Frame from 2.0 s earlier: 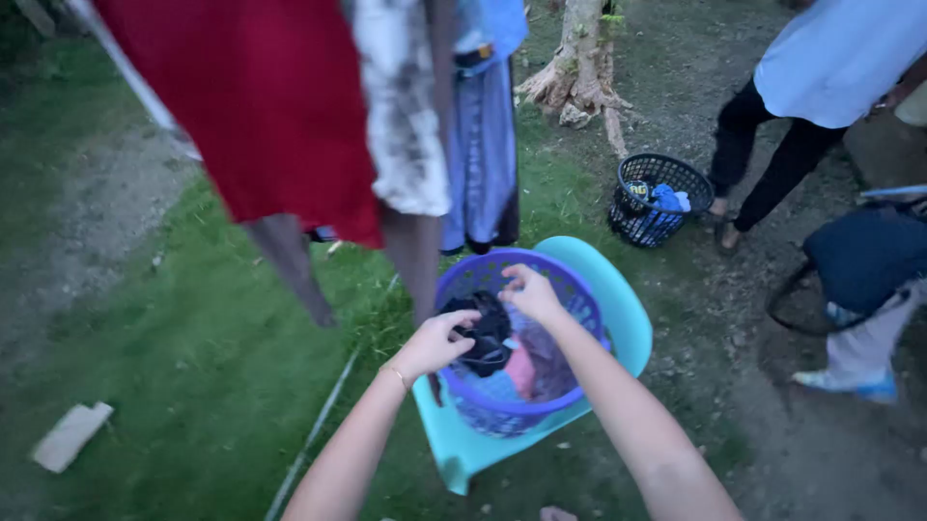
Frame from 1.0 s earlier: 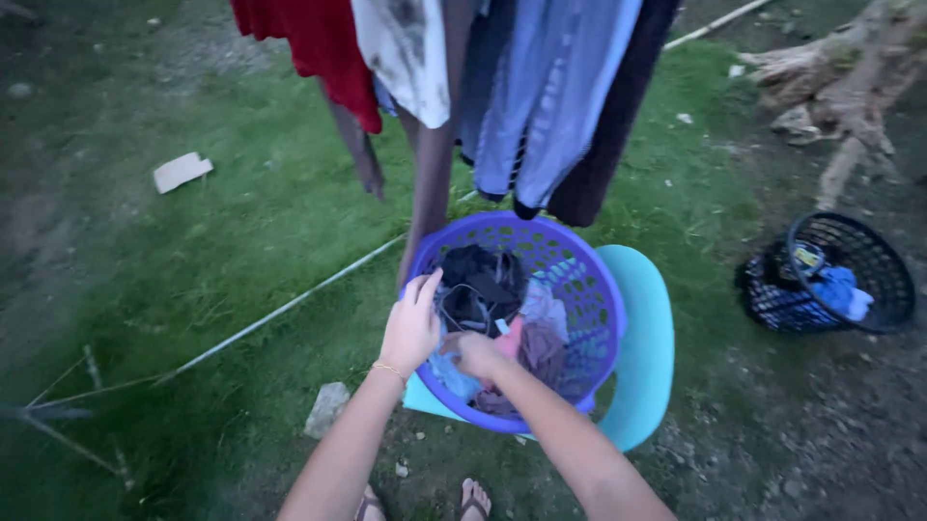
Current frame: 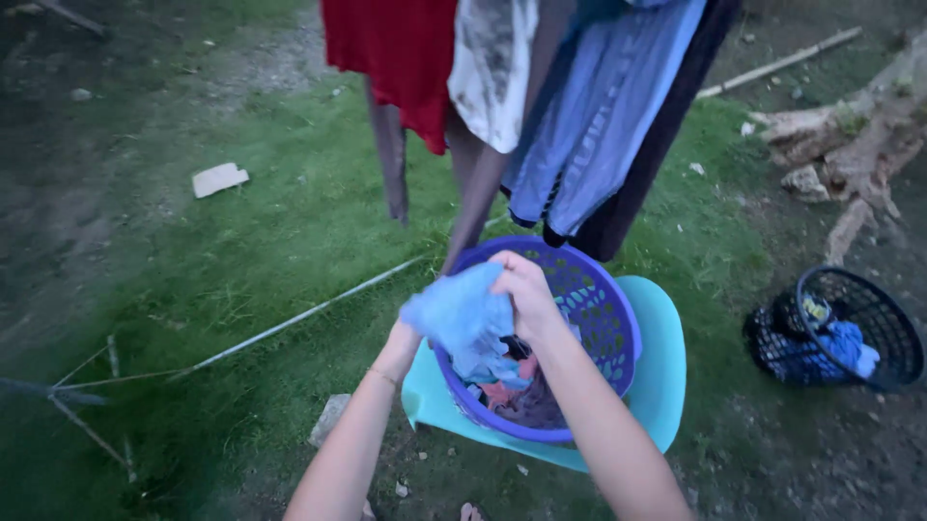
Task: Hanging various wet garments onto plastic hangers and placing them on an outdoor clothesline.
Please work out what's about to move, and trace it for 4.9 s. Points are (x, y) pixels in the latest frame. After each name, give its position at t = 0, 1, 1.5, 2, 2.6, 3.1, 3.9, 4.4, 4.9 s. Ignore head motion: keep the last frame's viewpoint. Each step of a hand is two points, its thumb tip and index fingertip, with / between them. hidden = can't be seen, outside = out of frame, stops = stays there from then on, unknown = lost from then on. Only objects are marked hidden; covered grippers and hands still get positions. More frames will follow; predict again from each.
light blue sleeveless jersey: (466, 316) outside outside outside outside outside outside outside outside
left hand: (432, 305)/(448, 294) (17, 324)/(37, 318) outside/(8, 319) outside outside outside outside outside outside
right hand: (492, 285)/(489, 271) (119, 430)/(119, 359) outside outside outside outside outside outside outside

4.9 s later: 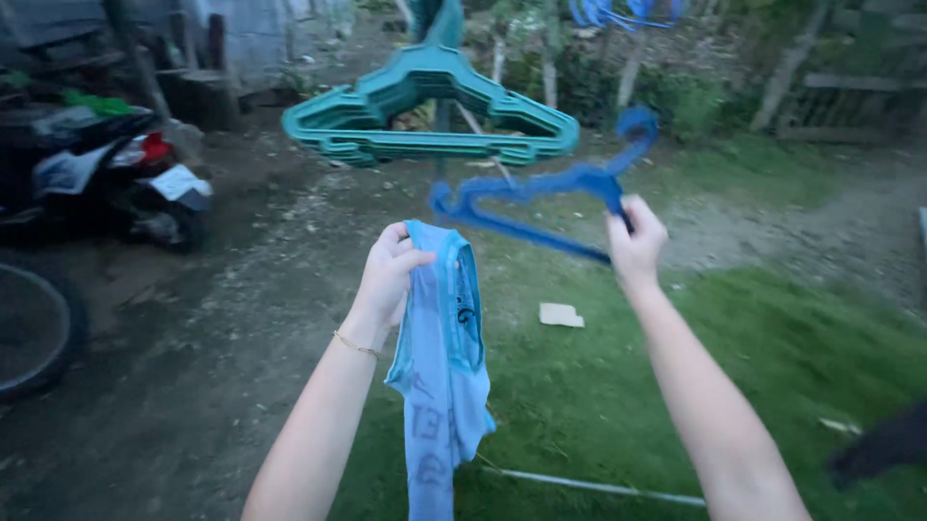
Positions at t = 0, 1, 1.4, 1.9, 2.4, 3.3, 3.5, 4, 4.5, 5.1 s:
light blue sleeveless jersey: (439, 369) (629, 397) (631, 431) (631, 432) (664, 414) (726, 414) (760, 379) outside outside outside
blue plastic hanger: (558, 200) (692, 289) (714, 306) (631, 327) (683, 297) (802, 220) (915, 184) outside outside outside
left hand: (430, 255)/(426, 229) (634, 285)/(623, 272) (647, 305)/(639, 289) (575, 310)/(568, 301) (613, 299)/(611, 289) (632, 317)/(593, 265) (628, 399)/(622, 387) (758, 376)/(737, 382) outside/(926, 347) outside
right hand: (613, 213)/(617, 215) (702, 372)/(708, 357) (652, 425)/(653, 419) (757, 389)/(751, 376) (809, 338)/(837, 310) (897, 278)/outside outside outside outside unknown

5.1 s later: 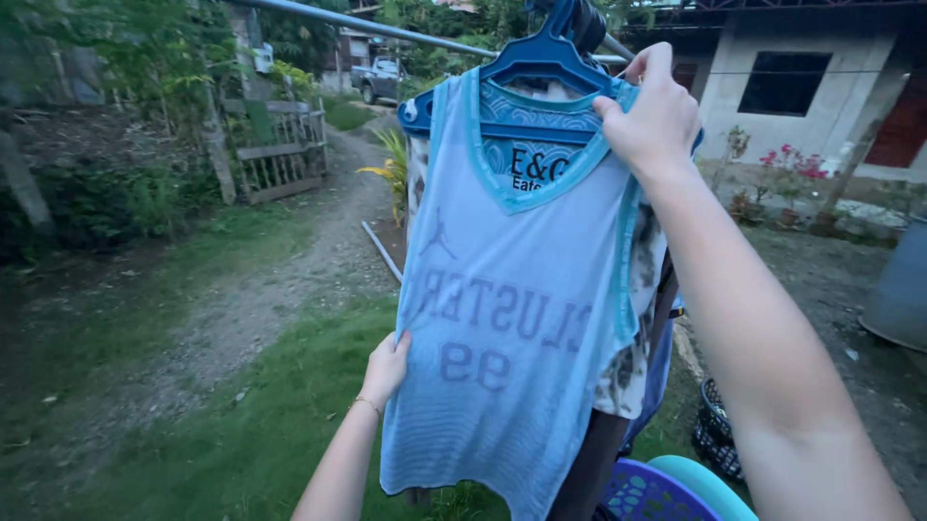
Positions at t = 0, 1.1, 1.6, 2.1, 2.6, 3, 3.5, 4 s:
light blue sleeveless jersey: (500, 297) (641, 462) stops
left hand: (408, 331)/(410, 339) outside/(592, 518) outside outside outside outside outside outside
right hand: (600, 101)/(643, 68) outside/(624, 520) outside outside outside outside (689, 491)/(680, 500) outside/(721, 511)

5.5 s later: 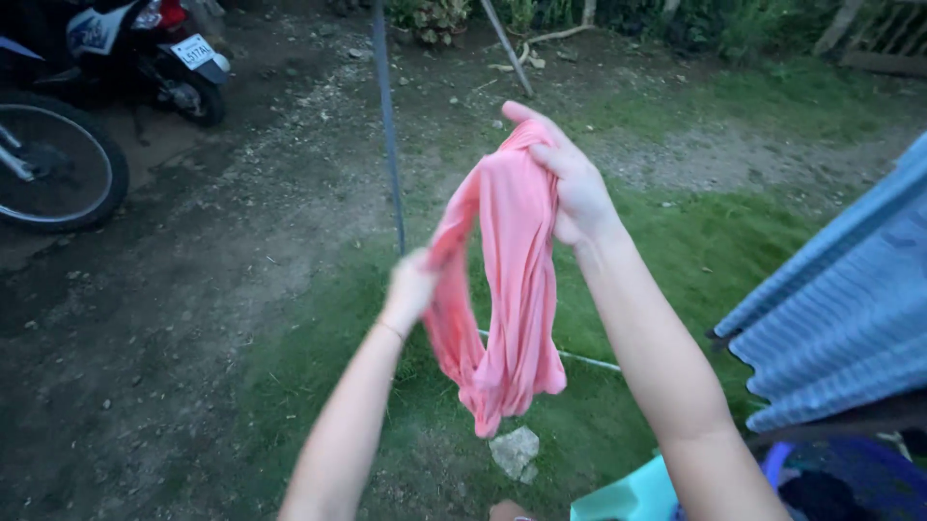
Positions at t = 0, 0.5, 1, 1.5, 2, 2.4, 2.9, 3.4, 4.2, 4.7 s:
pink sleeveless top: (507, 282) (517, 267) (481, 227) (515, 265) (476, 262) (461, 236) (485, 246) (486, 236) (414, 215) (393, 220)
left hand: (442, 265)/(446, 261) (422, 237)/(441, 237) (377, 154)/(371, 180) (506, 228)/(527, 236) (475, 164)/(503, 174) (472, 161)/(474, 169) (458, 192)/(478, 233) (449, 175)/(448, 143) (372, 136)/(368, 85) (357, 142)/(359, 105)
right hand: (534, 146)/(512, 107) (609, 133)/(598, 96) (612, 146)/(604, 130) (500, 150)/(511, 116) (528, 249)/(518, 239) (488, 241)/(484, 251) (539, 76)/(506, 65) (583, 125)/(556, 123) (495, 150)/(488, 113) (411, 162)/(398, 138)

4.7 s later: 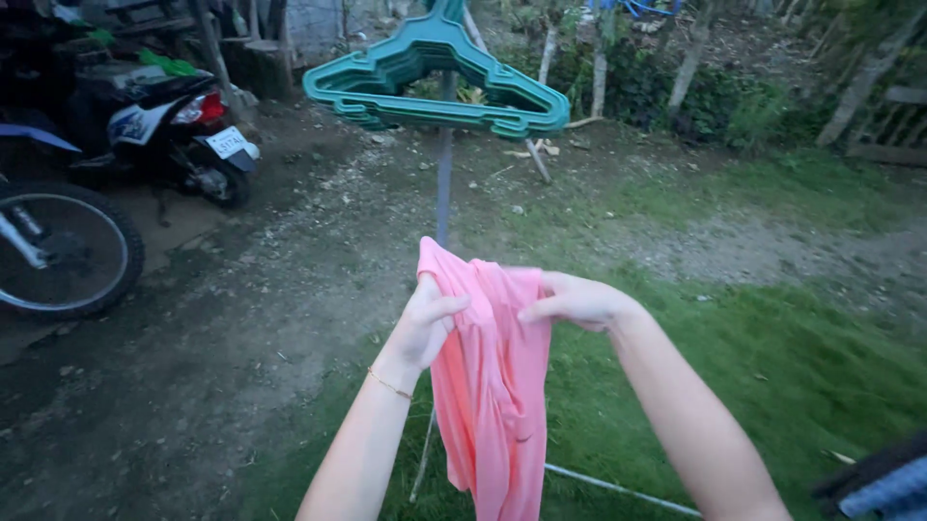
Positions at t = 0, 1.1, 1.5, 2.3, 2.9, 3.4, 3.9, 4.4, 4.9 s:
pink sleeveless top: (490, 384) (398, 337) (439, 341) (576, 369) (596, 425) (569, 386) (570, 364) (588, 389) (593, 391)
teal plastic hanger: (437, 65) (446, 30) (455, 170) (637, 314) (628, 326) (578, 283) (589, 294) (606, 289) (662, 259)
left hand: (464, 301)/(456, 246) (402, 279)/(378, 224) (431, 265)/(436, 225) (503, 292)/(521, 276) (567, 327)/(573, 309) (520, 292)/(530, 284) (527, 300)/(528, 287) (555, 288)/(556, 284) (536, 229)/(502, 245)
right hand: (520, 316)/(496, 280) (498, 57)/(515, 51) (516, 204)/(511, 213) (694, 330)/(694, 329) (677, 331)/(678, 342) (699, 368)/(680, 333) (660, 316)/(649, 302) (642, 309)/(649, 291) (706, 281)/(718, 260)

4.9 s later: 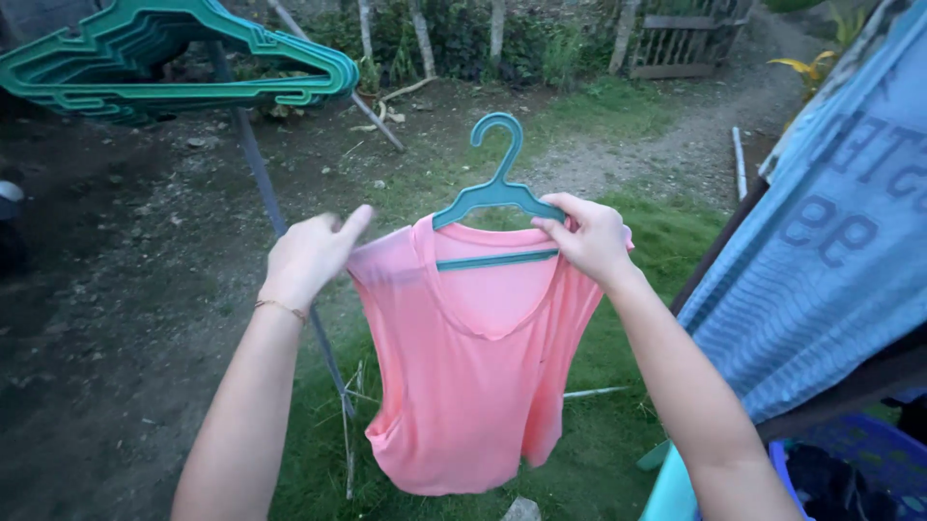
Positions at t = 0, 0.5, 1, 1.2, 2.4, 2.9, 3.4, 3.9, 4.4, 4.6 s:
pink sleeveless top: (471, 362) (545, 294) (706, 259) (815, 238) outside (884, 206) stops
teal plastic hanger: (495, 214) (579, 144) (864, 30) outside outside hidden hidden hidden hidden hidden
left hand: (368, 216)/(340, 241) (469, 200)/(402, 127) (588, 236)/(588, 236) (658, 207)/(658, 212) (790, 224)/(757, 180) (820, 379)/(820, 302) (774, 473)/(799, 391) (809, 482)/(844, 463) outside/(875, 469) outside/(871, 486)
right hand: (539, 223)/(544, 201) (626, 162)/(640, 141) (914, 61)/outside outside outside (825, 372)/(898, 339) (812, 494)/(914, 493) (898, 503)/outside outside outside

